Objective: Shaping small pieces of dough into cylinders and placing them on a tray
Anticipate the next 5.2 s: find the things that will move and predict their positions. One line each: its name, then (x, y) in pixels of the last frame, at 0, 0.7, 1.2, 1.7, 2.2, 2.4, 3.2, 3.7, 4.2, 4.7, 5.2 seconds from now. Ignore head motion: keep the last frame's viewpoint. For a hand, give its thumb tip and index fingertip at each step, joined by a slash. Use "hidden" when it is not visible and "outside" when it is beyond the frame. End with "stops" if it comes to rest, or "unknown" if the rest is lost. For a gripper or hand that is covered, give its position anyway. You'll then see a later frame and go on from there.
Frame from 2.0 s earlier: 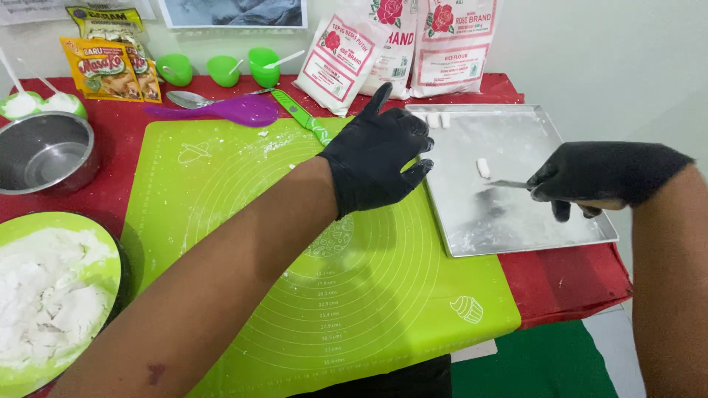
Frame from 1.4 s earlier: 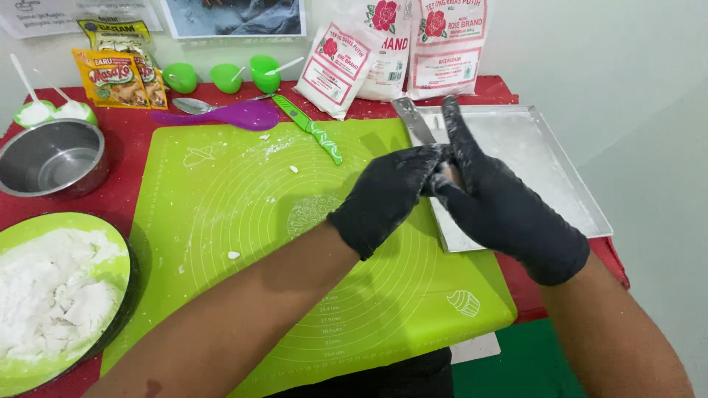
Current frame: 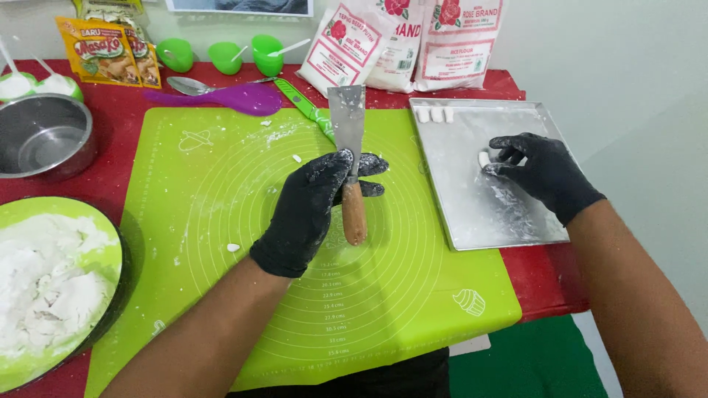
small white dough cylinder: (485, 159) (469, 127) (465, 126) (467, 124) (467, 123) (465, 123) (461, 112) stops
left hand: (347, 160)/(372, 162) (369, 163)/(374, 153) (368, 162)/(372, 151) (370, 163)/(376, 152) (345, 159)/(366, 162) (345, 159)/(367, 164) (366, 160)/(370, 149) (369, 166)/(374, 153) (367, 156)/(374, 148) (342, 156)/(363, 161) (343, 155)/(365, 160)
right hand: (489, 170)/(492, 146) (473, 135)/(474, 115) (464, 132)/(474, 125) (472, 134)/(476, 124) (481, 133)/(478, 118) (472, 133)/(472, 122) (473, 118)/(477, 111) (461, 120)/(470, 117) (472, 118)/(474, 111) (481, 115)/(477, 108) (472, 122)/(474, 118)

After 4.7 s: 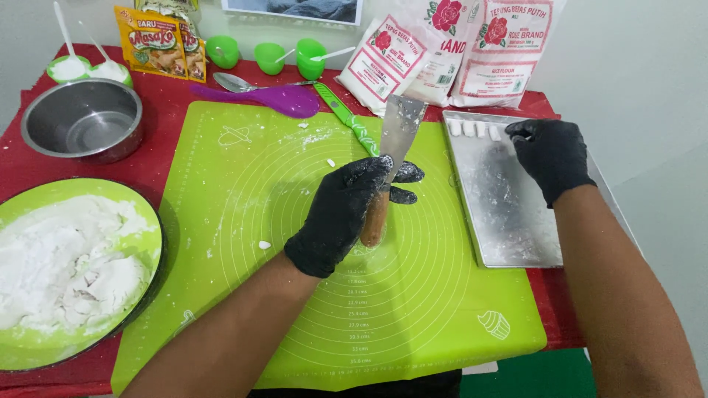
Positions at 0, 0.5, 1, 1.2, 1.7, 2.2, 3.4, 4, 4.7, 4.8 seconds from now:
metal scraper with wooden handle: (388, 170) (388, 169) (386, 170) (385, 169) (384, 168) (384, 167) (368, 160) (360, 171) (367, 186) (367, 186)
left hand: (389, 168)/(408, 174) (390, 167)/(410, 173) (387, 166)/(404, 170) (406, 167)/(410, 154) (408, 166)/(412, 157) (383, 166)/(403, 166) (276, 153)/(267, 96) (265, 320)/(200, 261) (254, 323)/(194, 264) (255, 321)/(197, 263)
right hand: (518, 137)/(514, 129) (508, 142)/(510, 139) (510, 141)/(508, 129) (497, 142)/(505, 125) (496, 134)/(499, 120) (505, 136)/(513, 136) (381, 173)/(379, 173) (336, 193)/(313, 179) (274, 273)/(248, 266) (274, 275)/(248, 268)

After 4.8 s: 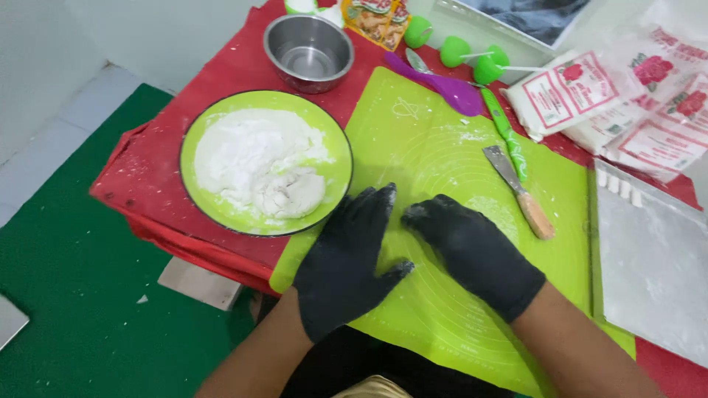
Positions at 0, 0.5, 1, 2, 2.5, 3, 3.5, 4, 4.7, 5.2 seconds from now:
large lump of white dough: (293, 192) (293, 192) (293, 192) (275, 192) (299, 172) (294, 140) (303, 159) (310, 123) (311, 166) (272, 182)
left hand: (411, 262)/(392, 194) (398, 271)/(405, 228) (207, 104)/(201, 70) (211, 121)/(218, 98) (204, 124)/(219, 102) (207, 126)/(224, 101) (210, 124)/(223, 100) (217, 122)/(225, 103) (212, 120)/(220, 101) (207, 123)/(221, 100)
right hand: (424, 233)/(402, 217) (399, 148)/(390, 135) (291, 141)/(279, 121) (275, 217)/(273, 178) (281, 177)/(274, 150) (253, 128)/(261, 118) (269, 114)/(271, 135) (272, 142)/(274, 105) (285, 98)/(290, 135) (272, 204)/(260, 149)

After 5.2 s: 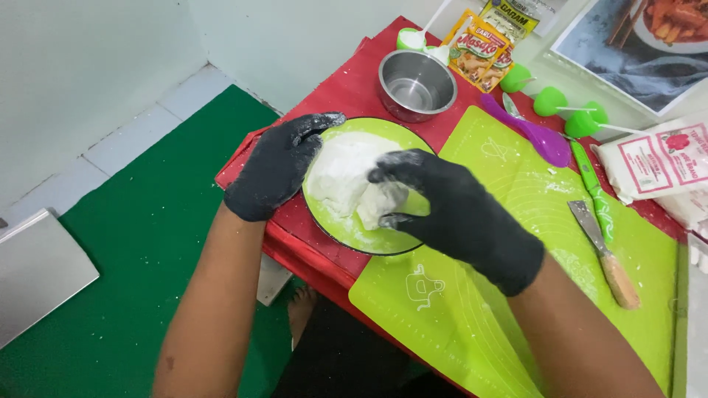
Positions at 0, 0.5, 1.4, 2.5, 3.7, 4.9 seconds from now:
small white dough ball: hidden hidden hidden (420, 170) (409, 160) (412, 146)
right hand: (379, 222)/(379, 172) (394, 221)/(388, 197) (405, 207)/(387, 184) (411, 184)/(413, 151) (401, 152)/(388, 153) (403, 153)/(394, 133)

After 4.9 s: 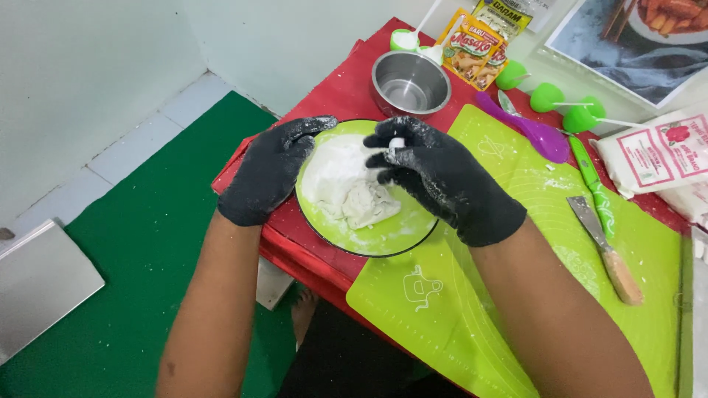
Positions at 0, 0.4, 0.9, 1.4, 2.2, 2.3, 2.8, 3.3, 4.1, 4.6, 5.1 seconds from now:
small white dough ball: (396, 145) (399, 151) (404, 176) (409, 197) (411, 169) (413, 175) hidden hidden hidden hidden hidden
left hand: (325, 136)/(334, 125) (322, 134)/(332, 124) (322, 136)/(329, 125) (323, 136)/(327, 122) (324, 134)/(328, 120) (323, 135)/(330, 119) (325, 134)/(333, 124) (325, 135)/(331, 121) (307, 101)/(325, 82) (641, 157)/(677, 178) (569, 174)/(604, 191)
right hand: (386, 152)/(378, 132) (390, 147)/(376, 133) (414, 125)/(418, 161) (389, 209)/(400, 199) (402, 168)/(384, 161) (404, 165)/(391, 162) (395, 128)/(396, 160) (395, 136)/(394, 159) (631, 188)/(629, 235) (653, 226)/(613, 250) (598, 231)/(609, 196)

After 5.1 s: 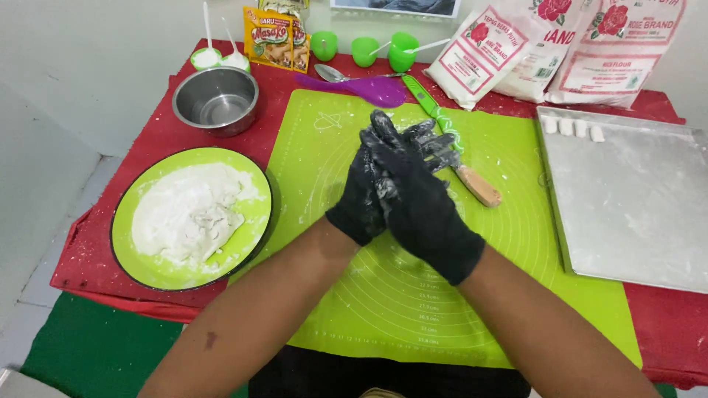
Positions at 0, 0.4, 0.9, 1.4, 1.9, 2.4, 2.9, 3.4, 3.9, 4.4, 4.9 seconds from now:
small white dough ball: hidden hidden hidden (421, 167) (420, 182) (420, 197) (417, 196) (405, 199) (405, 199) hidden hidden
left hand: (380, 121)/(417, 121) (381, 148)/(379, 122) (354, 116)/(371, 93) (316, 122)/(329, 100) (309, 129)/(329, 107) (346, 111)/(370, 99) (348, 113)/(371, 101) (328, 104)/(355, 93) (353, 115)/(366, 106) (341, 113)/(362, 103) (326, 112)/(353, 100)
right hand: (376, 171)/(364, 138) (374, 175)/(372, 130) (452, 121)/(428, 128) (400, 171)/(390, 161) (410, 154)/(406, 171) (411, 177)/(410, 171) (408, 208)/(399, 186) (415, 127)/(398, 138) (175, 66)/(196, 93) (209, 113)/(209, 95) (205, 99)/(209, 78)

